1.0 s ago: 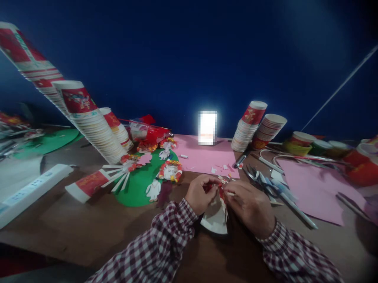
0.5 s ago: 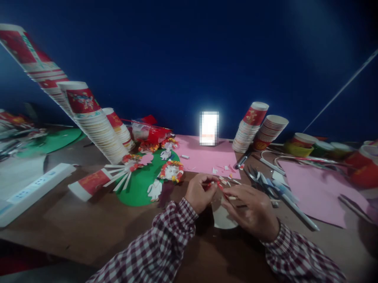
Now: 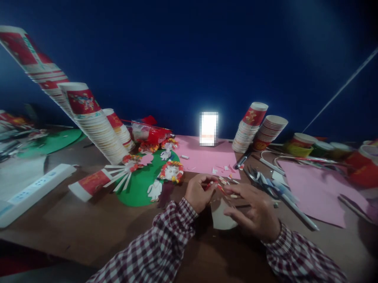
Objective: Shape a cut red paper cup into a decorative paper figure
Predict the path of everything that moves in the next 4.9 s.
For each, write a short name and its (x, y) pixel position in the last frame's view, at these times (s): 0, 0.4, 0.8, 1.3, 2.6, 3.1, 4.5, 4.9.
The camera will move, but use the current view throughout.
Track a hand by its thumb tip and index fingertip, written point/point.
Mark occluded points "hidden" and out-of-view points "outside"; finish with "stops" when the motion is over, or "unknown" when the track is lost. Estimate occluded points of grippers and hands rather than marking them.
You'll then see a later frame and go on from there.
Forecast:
fringed paper cup cutout with curled strips: (223, 212) (225, 213) (229, 212) (227, 213) (222, 218) (226, 225) (222, 226) (225, 227)
thin wooden stick: (239, 198) (242, 198) (257, 197) (256, 200) (252, 198) (255, 195) (265, 200) (265, 200)
left hand: (216, 184)/(218, 181) (216, 184)/(217, 180) (218, 188)/(221, 184) (221, 188)/(223, 185) (225, 198)/(230, 184) (223, 199)/(227, 182) (224, 189)/(225, 190) (224, 188)/(225, 189)
right hand: (227, 208)/(226, 189) (230, 197)/(228, 191) (236, 191)/(234, 187) (232, 194)/(230, 190) (232, 194)/(227, 191) (236, 190)/(235, 189) (234, 191)/(227, 182) (233, 190)/(226, 183)

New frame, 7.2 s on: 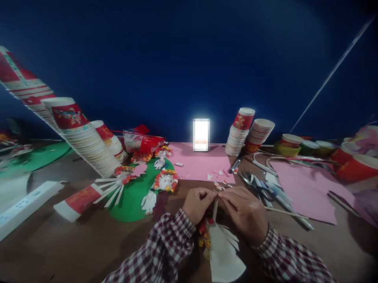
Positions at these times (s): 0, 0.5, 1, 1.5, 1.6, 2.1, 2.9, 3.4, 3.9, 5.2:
left hand: (217, 192)/(217, 201) (216, 193)/(218, 198) (217, 195)/(219, 200) (219, 195)/(220, 201) (218, 195)/(220, 202) (219, 197)/(221, 202) (217, 199)/(219, 202) (217, 197)/(218, 204) (217, 195)/(218, 200) (217, 193)/(217, 191)

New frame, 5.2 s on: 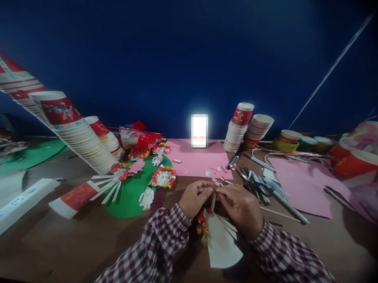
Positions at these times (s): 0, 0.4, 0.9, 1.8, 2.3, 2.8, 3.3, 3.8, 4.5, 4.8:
fringed paper cup cutout with curled strips: (221, 238) (224, 243) (222, 247) (216, 242) (219, 240) (217, 241) (215, 243) (215, 242) (218, 238) (211, 234)
left hand: (215, 189)/(215, 187) (214, 189)/(212, 205) (216, 191)/(217, 200) (215, 193)/(217, 194) (218, 195)/(220, 194) (216, 196)/(219, 196) (215, 190)/(215, 199) (216, 193)/(216, 194) (216, 194)/(213, 182) (216, 195)/(217, 196)

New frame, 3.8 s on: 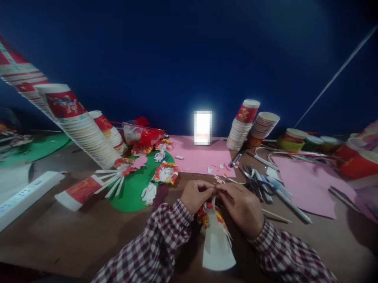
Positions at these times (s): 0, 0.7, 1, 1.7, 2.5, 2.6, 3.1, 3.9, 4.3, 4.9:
fringed paper cup cutout with curled strips: (217, 238) (220, 234) (213, 230) (218, 234) (219, 233) (218, 232) (215, 231) (210, 231) (209, 230) (213, 226)
left hand: (219, 190)/(218, 191) (219, 191)/(216, 180) (219, 192)/(220, 193) (219, 187)/(218, 198) (218, 192)/(217, 191) (218, 192)/(217, 190) (217, 189)/(216, 183) (217, 190)/(217, 196) (217, 190)/(216, 196) (218, 192)/(217, 189)

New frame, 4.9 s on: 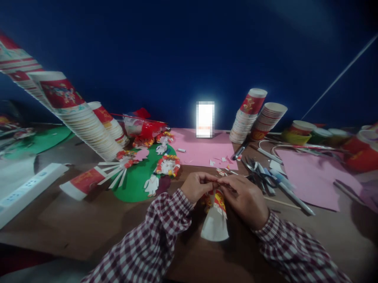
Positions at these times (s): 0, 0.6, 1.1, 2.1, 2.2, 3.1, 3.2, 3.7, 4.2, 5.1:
fringed paper cup cutout with curled strips: (215, 216) (216, 216) (216, 214) (215, 207) (214, 208) (218, 211) (218, 210) (219, 193) (223, 188) (224, 194)
thin wooden stick: (260, 197) (264, 197) (260, 191) (262, 193) (262, 193) (260, 191) (260, 191) (255, 188) stops
left hand: (221, 184)/(219, 181) (220, 180)/(219, 178) (219, 183)/(217, 177) (218, 184)/(215, 176) (217, 184)/(214, 176) (217, 184)/(214, 175) (218, 184)/(214, 175) (210, 172)/(209, 171) (209, 178)/(215, 171) (212, 172)/(213, 174)
right hand: (225, 187)/(219, 182) (225, 187)/(219, 185) (223, 187)/(221, 181) (222, 189)/(219, 186) (222, 190)/(218, 186) (221, 190)/(216, 184) (221, 189)/(217, 184) (235, 184)/(229, 170) (236, 179)/(232, 165) (237, 180)/(230, 171)

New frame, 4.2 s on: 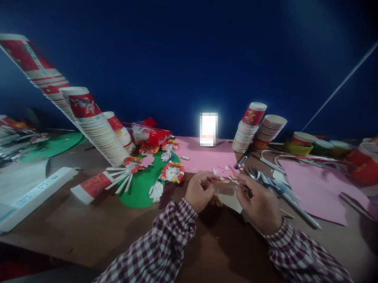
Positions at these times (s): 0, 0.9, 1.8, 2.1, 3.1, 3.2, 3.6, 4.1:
fringed paper cup cutout with curled strips: (227, 197) (228, 203) (230, 217) (233, 222) (226, 212) stops
left hand: (213, 186)/(219, 179) (216, 180)/(216, 183) (222, 186)/(221, 191) (222, 191)/(224, 187) (224, 186)/(227, 189) (224, 186)/(227, 189) (225, 188)/(227, 189) (227, 189)/(228, 191)
right hand: (239, 187)/(235, 174) (240, 188)/(234, 180) (235, 189)/(231, 179) (232, 189)/(233, 179) (233, 190)/(230, 188) (232, 190)/(230, 188) (232, 191)/(229, 189) (231, 191)/(227, 184)

